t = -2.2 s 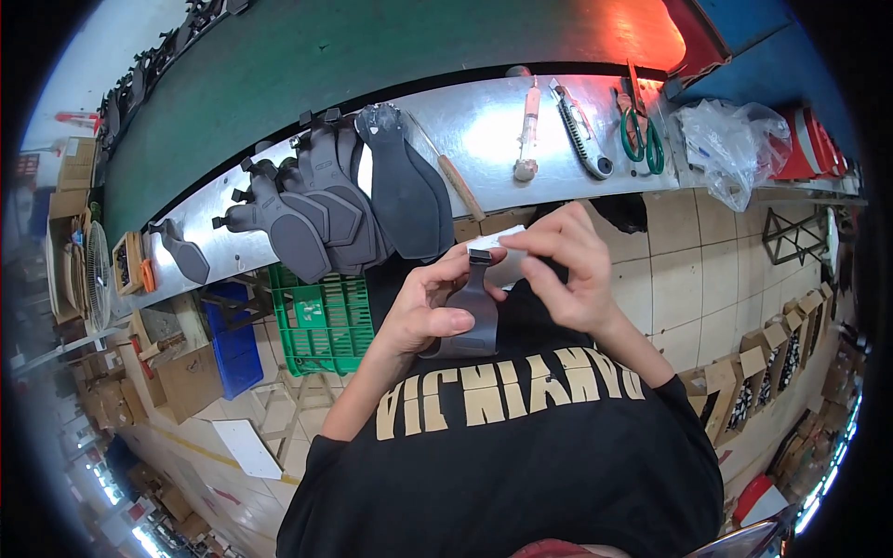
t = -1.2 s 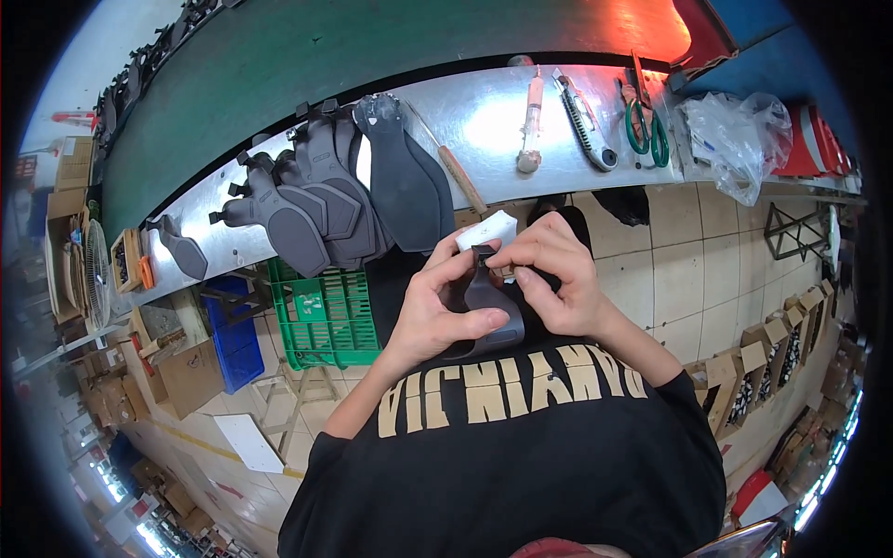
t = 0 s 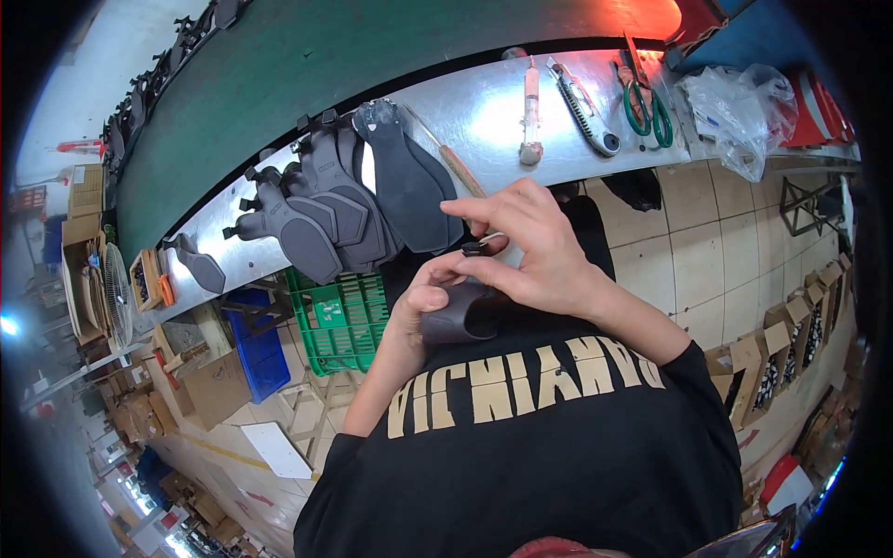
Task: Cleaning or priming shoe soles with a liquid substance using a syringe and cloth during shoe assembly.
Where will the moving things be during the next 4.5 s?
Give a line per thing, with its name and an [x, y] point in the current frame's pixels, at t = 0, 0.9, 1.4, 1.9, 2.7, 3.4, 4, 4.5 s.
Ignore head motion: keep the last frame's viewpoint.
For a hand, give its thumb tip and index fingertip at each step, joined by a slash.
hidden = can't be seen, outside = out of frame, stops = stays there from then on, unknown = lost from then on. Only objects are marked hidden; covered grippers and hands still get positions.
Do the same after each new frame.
dark grey heeled shoe sole: [459, 304] [481, 293] [491, 294] [498, 293] [430, 213] hidden hidden hidden
white sponge block: [502, 248] [481, 235] [483, 223] [485, 229] [321, 100] [389, 170] [453, 168] [409, 115]
plastic syringe: [530, 114] [530, 114] [530, 114] [530, 114] [530, 114] [530, 114] [530, 114] [528, 133]
left hand: [433, 300]/[491, 260] [475, 292]/[502, 241] [502, 290]/[496, 229] [515, 302]/[498, 239] [384, 195]/[317, 108] [361, 202]/[340, 164] [444, 187]/[428, 153] [407, 132]/[380, 106]
right hand: [478, 252]/[456, 210] [511, 244]/[479, 210] [522, 259]/[488, 231] [538, 256]/[494, 204] [506, 256]/[490, 238] unknown

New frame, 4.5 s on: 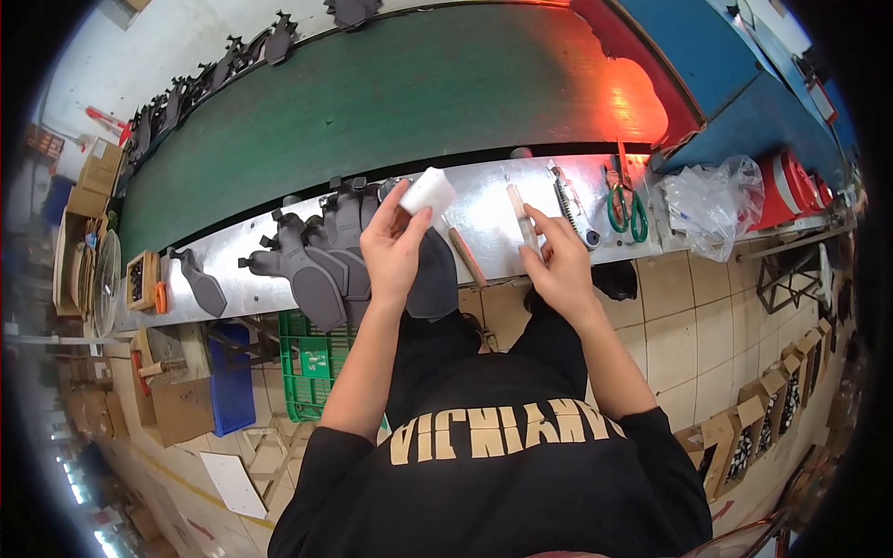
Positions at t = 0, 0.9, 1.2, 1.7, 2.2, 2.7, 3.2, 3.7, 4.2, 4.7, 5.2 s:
white sponge block: [428, 195] [513, 174] stops
dark grey heeled shoe sole: [201, 283] [201, 283] [201, 283] [201, 283] [189, 277] hidden hidden hidden [362, 294] [477, 284] [484, 304]
left hand: [428, 211]/[408, 184] [468, 238]/[451, 195] [344, 276]/[330, 256] [276, 288]/[265, 285] [208, 280]/[206, 286] [283, 204]/[286, 200] [252, 236]/[277, 226] [240, 264]/[261, 264] [315, 241]/[345, 219] [443, 234]/[440, 186] [421, 238]/[452, 199]
right hand: [528, 252]/[530, 209] [540, 249]/[540, 217] [534, 243]/[540, 202] [551, 248]/[547, 228] [531, 267]/[523, 254] [554, 299]/[546, 285] [533, 317]/[523, 310] [523, 326]/[511, 318] [524, 320]/[511, 312] [496, 317]/[488, 282] [511, 325]/[477, 300]

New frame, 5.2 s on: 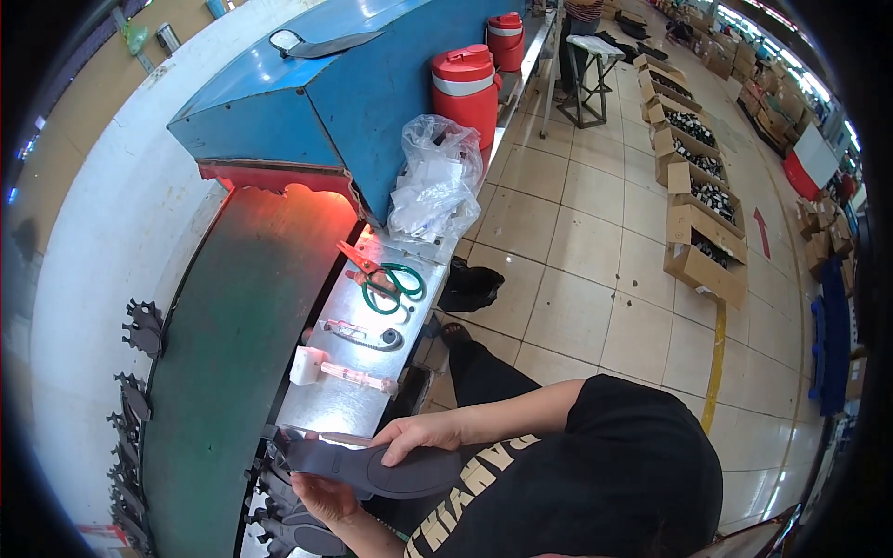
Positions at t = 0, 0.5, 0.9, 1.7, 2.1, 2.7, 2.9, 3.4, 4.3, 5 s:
dark grey heeled shoe sole: [366, 467] [365, 472] [364, 474] [363, 480] [350, 483] [333, 524] [315, 555] outside outside outside
left hand: [291, 479]/[285, 436] [295, 479]/[279, 435] [300, 482]/[270, 438] [298, 493]/[269, 446] [295, 503]/[277, 460] [271, 540]/[256, 501] outside/[240, 529] outside/[251, 554] outside outside/[251, 555]
right hand: [389, 463]/[363, 467] [387, 469]/[366, 473] [389, 473]/[367, 477] [388, 474]/[368, 478] [392, 478]/[376, 483] [402, 479]/[386, 474] [421, 471]/[413, 469] [408, 471]/[397, 476] outside [383, 496]/[383, 495]

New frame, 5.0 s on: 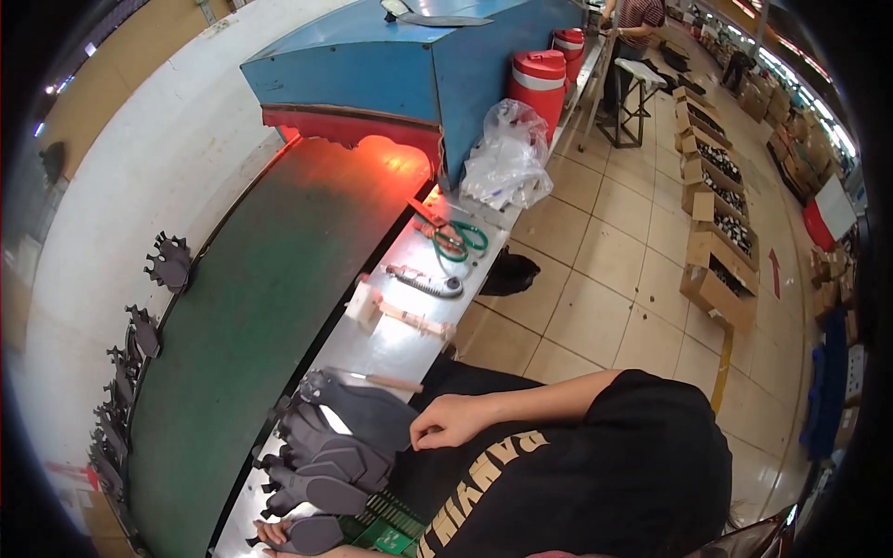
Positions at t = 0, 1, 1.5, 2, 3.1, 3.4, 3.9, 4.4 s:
dark grey heeled shoe sole: [307, 534] [415, 447] [429, 467] [430, 464] [436, 449] stops
left hand: [258, 543]/[247, 515] [399, 444]/[382, 417] [393, 449]/[428, 435] [400, 445]/[430, 440] [398, 437]/[424, 428] [400, 437]/[422, 427] [399, 441]/[417, 425] [400, 445]/[414, 428]
right hand: [424, 447]/[421, 448] [418, 443]/[397, 431] [412, 447]/[394, 436] [412, 445]/[395, 439] [411, 432]/[394, 433] stops

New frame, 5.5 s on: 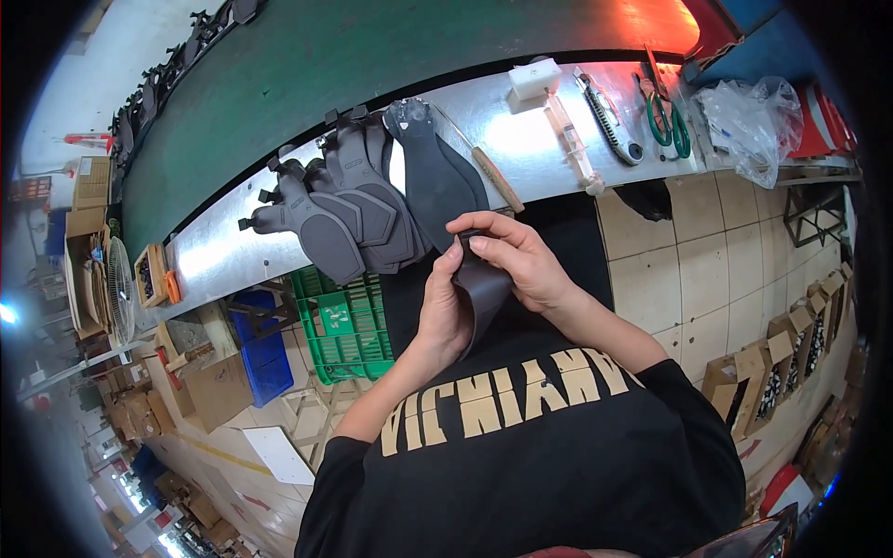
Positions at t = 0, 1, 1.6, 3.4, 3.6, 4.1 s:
dark grey heeled shoe sole: [481, 283] [467, 292] [450, 299] [473, 278] stops
left hand: [449, 242]/[477, 244] [453, 236]/[478, 260] [427, 237]/[470, 263] [504, 296]/[461, 216] [510, 300]/[463, 212] [502, 294]/[464, 211]
right hand: [477, 243]/[454, 227] [477, 245]/[455, 227] [459, 241]/[441, 230] [484, 265]/[471, 224] [496, 247]/[478, 225] [515, 238]/[490, 228]

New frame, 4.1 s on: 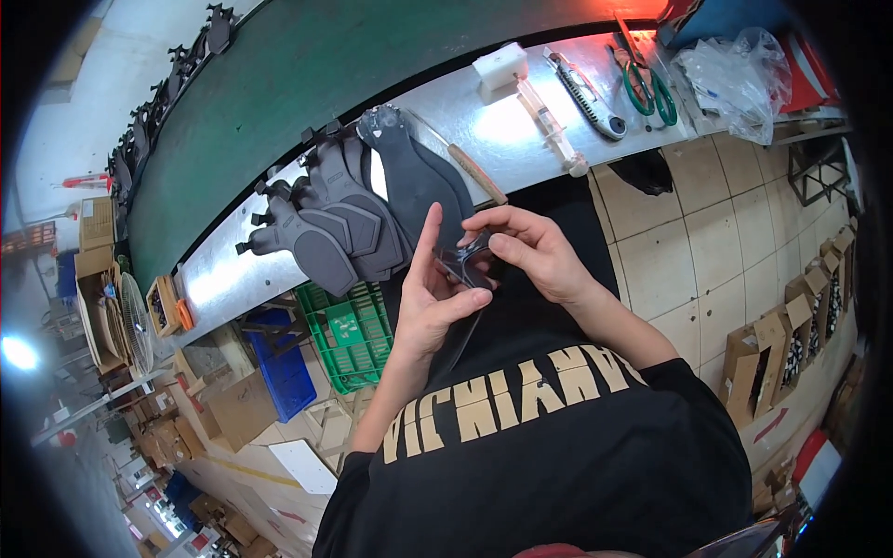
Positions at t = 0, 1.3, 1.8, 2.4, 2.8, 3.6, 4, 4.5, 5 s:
dark grey heeled shoe sole: [465, 273] [474, 249] [459, 238] [446, 249] [448, 260] [464, 273] [461, 277] [454, 275] [452, 283]
left hand: [489, 291]/[445, 211] [460, 282]/[460, 227] [460, 241]/[449, 200] [433, 225]/[448, 210] [439, 237]/[459, 228] [454, 254]/[453, 225] [454, 259]/[455, 235] [451, 263]/[457, 242] [439, 313]/[452, 251]
right hand: [496, 233]/[470, 225] [509, 235]/[503, 213] [499, 221]/[494, 206] [482, 250]/[496, 231] [478, 264]/[491, 245] [479, 289]/[471, 222] [475, 297]/[466, 236] [471, 298]/[458, 240] [491, 295]/[480, 229]

